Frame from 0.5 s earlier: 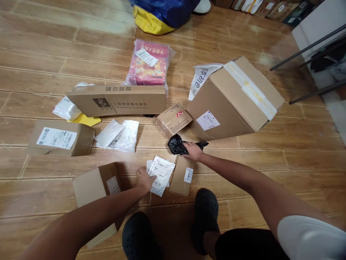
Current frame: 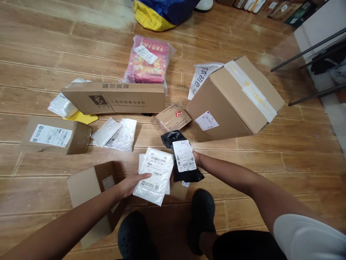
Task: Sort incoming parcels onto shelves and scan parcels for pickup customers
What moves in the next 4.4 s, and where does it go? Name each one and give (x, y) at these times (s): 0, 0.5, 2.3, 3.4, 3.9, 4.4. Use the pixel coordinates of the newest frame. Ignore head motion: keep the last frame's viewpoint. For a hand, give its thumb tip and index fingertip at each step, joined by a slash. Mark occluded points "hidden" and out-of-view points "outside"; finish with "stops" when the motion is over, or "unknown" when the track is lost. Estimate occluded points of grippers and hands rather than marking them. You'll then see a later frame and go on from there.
white mailer with printed label: (154, 176) (138, 162) (126, 179) (32, 202) (51, 208) (49, 201)
small flat white mailer: (144, 166) (158, 159) (142, 171) (139, 175) (142, 187) hidden
black plastic mailer: (183, 157) hidden (142, 178) (131, 168) (135, 176) (125, 168)
glossy white poly mailer: (125, 135) (125, 135) hidden hidden (161, 177) (158, 173)
left hand: (151, 176)/(154, 171) (142, 159)/(143, 154) (150, 177)/(150, 174) (114, 175)/(126, 163) (116, 182)/(132, 169) (121, 181)/(122, 166)

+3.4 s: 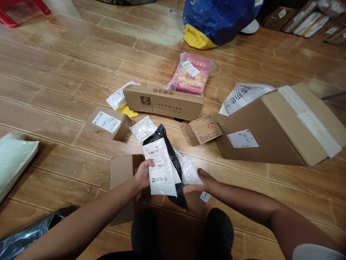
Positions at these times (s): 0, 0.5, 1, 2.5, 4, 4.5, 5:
white mailer with printed label: (159, 168) (161, 177) (163, 178) (149, 159) (113, 153) (91, 149) hidden
small flat white mailer: (175, 173) (176, 185) hidden hidden hidden hidden hidden
black plastic mailer: (172, 165) (173, 174) (164, 164) (152, 164) (110, 145) (117, 178) (110, 186)
glossy white poly mailer: hidden (191, 182) (181, 175) hidden hidden (94, 158) (96, 160)
small white plastic packet: (143, 129) (143, 129) (143, 129) (162, 165) (122, 180) (109, 178) (87, 188)
yellow padded envelope: (128, 111) (128, 111) (128, 111) (128, 111) (128, 111) (128, 111) (132, 118)
left hand: (156, 167)/(164, 159) (156, 174)/(167, 166) (157, 174)/(158, 161) (152, 162)/(153, 161) (104, 171)/(114, 169) (88, 169)/(99, 169) (68, 184)/(80, 179)

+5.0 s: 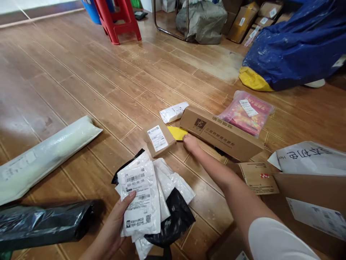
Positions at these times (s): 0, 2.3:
black plastic mailer: (170, 213) (255, 122)
glossy white poly mailer: (176, 184) (203, 115)
yellow padded envelope: (177, 134) (171, 111)
left hand: (138, 194)/(140, 188) (174, 96)/(157, 130)
right hand: (185, 142)/(184, 143) (224, 106)/(229, 110)

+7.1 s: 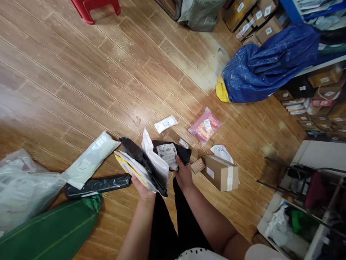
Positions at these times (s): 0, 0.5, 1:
black plastic mailer: (142, 162) (150, 160) (150, 145)
glossy white poly mailer: (155, 159) (161, 152) hidden
yellow padded envelope: (131, 170) (135, 168) (154, 157)
dark gray mailer with white label: (172, 155) (173, 148) (170, 173)
left hand: (135, 172)/(145, 163) (137, 169)/(141, 161) (157, 165)/(156, 161)

